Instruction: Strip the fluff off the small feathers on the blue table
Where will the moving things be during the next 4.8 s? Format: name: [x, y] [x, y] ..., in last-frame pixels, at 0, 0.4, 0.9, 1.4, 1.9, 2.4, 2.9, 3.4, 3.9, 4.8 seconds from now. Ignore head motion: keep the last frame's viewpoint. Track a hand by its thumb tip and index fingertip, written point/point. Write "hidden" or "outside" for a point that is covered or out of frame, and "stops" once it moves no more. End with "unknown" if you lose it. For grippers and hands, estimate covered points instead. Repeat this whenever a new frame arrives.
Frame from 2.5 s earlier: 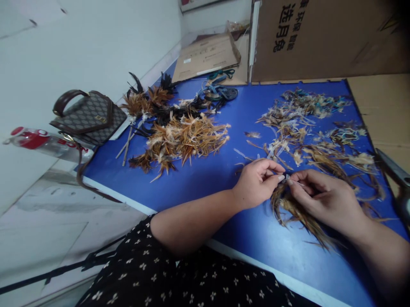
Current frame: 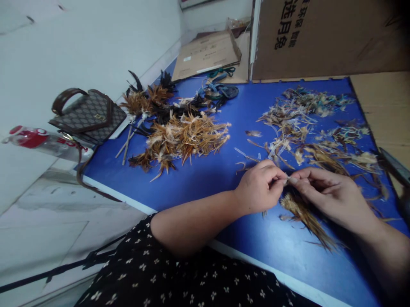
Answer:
left hand: [283, 180]/[285, 181] [283, 181]/[284, 182] [289, 183]/[289, 183] [289, 185]/[291, 187] [286, 181]/[288, 184] [292, 186]/[290, 190] [282, 178]/[280, 181] [280, 177]/[283, 177] [288, 177]/[286, 179] [282, 180]/[281, 184]

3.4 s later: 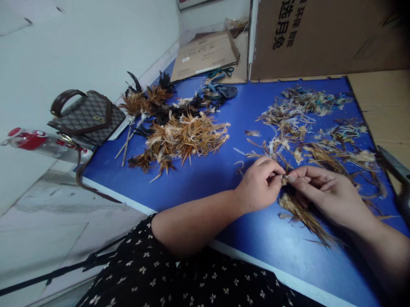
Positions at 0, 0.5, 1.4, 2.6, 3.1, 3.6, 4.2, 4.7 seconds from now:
small fluffy feather: [285, 179] [288, 179] [285, 179] [286, 177] [283, 179] [294, 180] [290, 169] [288, 176]
left hand: [279, 176]/[282, 176] [287, 177]/[286, 178] [281, 180]/[280, 183] [279, 177]/[282, 171] [277, 174]/[291, 171] [287, 181]/[292, 180] [282, 175]/[285, 176] [284, 179]/[287, 182]
right hand: [289, 179]/[287, 181] [292, 178]/[290, 179] [289, 182]/[287, 182] [296, 179]/[294, 177] [293, 182]/[288, 180] [304, 176]/[301, 170] [312, 174]/[315, 165] [292, 181]/[290, 177]

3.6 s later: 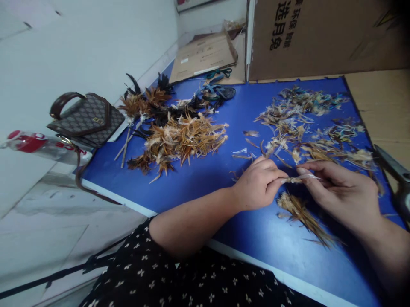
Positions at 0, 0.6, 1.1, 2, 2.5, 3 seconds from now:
small fluffy feather: [291, 180] [288, 169] [285, 176] [285, 172] [279, 172] [283, 169]
left hand: [285, 180]/[290, 180] [280, 175]/[283, 175] [282, 178]/[285, 181] [281, 177]/[285, 177] [288, 168]/[278, 177] [285, 162]/[282, 169]
right hand: [301, 176]/[298, 170] [309, 173]/[311, 164] [290, 181]/[287, 177] [288, 182]/[290, 182] [286, 187]/[289, 194] [290, 182]/[294, 194]

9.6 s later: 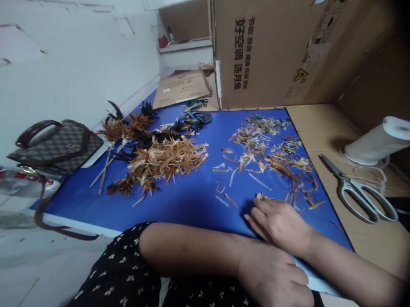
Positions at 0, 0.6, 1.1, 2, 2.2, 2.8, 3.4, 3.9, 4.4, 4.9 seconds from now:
bunch of brown feathers: [263, 203] [264, 180] [259, 180] [260, 178] [260, 180] [273, 171] [269, 180] [277, 173] [268, 180] [277, 175]
left hand: outside [270, 198]/[262, 207] [257, 176]/[252, 174] [256, 175]/[254, 176] [257, 177]/[253, 177] [247, 169]/[244, 173] [254, 173]/[249, 177] [248, 171]/[245, 177] [256, 176]/[252, 180] [253, 178]/[247, 174]
right hand: [247, 214]/[256, 220] [266, 184]/[273, 190] [259, 178]/[261, 182] [257, 181]/[260, 186] [255, 184]/[253, 184] [265, 172]/[268, 179] [255, 187]/[259, 188] [266, 176]/[273, 184] [256, 185]/[267, 193] [262, 178]/[267, 175]

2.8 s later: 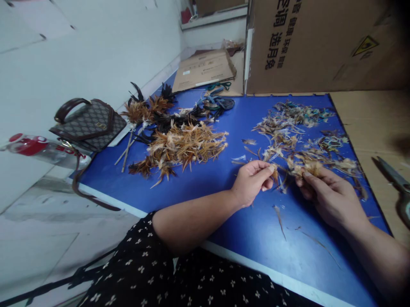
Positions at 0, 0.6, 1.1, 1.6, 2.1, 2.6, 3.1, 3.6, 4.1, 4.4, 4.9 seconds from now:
bunch of brown feathers: [310, 172] [305, 182] [316, 175] [304, 182] [315, 178] [291, 211] [294, 203] [292, 206] [321, 185] [317, 187] [317, 187]
slender brown feather: [280, 221] [280, 221] [280, 221] [280, 221] [280, 221] [280, 221] [285, 221] [281, 210] [300, 197] [298, 197] [295, 201]
left hand: [278, 165]/[271, 170] [287, 172]/[277, 176] [279, 168]/[272, 175] [289, 175]/[281, 179] [283, 177]/[275, 171] [271, 168]/[271, 169] [264, 163]/[259, 154] [271, 167]/[268, 156] [300, 193]/[291, 189] [302, 194]/[292, 193] [303, 198]/[285, 196]
right hand: [300, 172]/[300, 180] [286, 188]/[288, 189] [300, 176]/[306, 186] [288, 186]/[299, 196] [295, 179]/[300, 176] [283, 214]/[275, 212] [287, 210]/[285, 211] [282, 211]/[283, 212] [295, 188]/[294, 184] [292, 191]/[291, 186] [294, 190]/[293, 193]

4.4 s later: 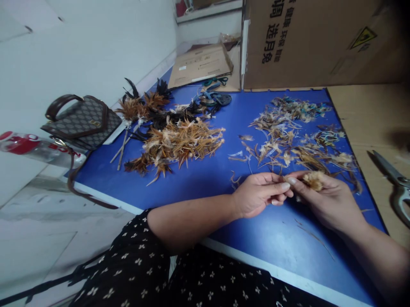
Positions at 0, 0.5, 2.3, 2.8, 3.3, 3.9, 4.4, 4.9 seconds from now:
bunch of brown feathers: [313, 181] [312, 181] [291, 188] [288, 187] [294, 194] [318, 186] [317, 191] [312, 188]
slender brown feather: [293, 191] [290, 195] [277, 177] [277, 178] [284, 180] [289, 177] [287, 186] [286, 185]
left hand: [297, 187]/[288, 187] [298, 192]/[281, 191] [272, 163]/[269, 167] [273, 166]/[273, 169] [284, 178]/[283, 181] [287, 176]/[279, 179] [292, 186]/[287, 189] [293, 183]/[284, 185]
right hand: [287, 185]/[287, 181] [289, 184]/[289, 188] [290, 189]/[285, 186] [286, 186]/[282, 178] [289, 193]/[282, 188] [296, 182]/[295, 176] [294, 189]/[290, 184] [292, 189]/[285, 177]

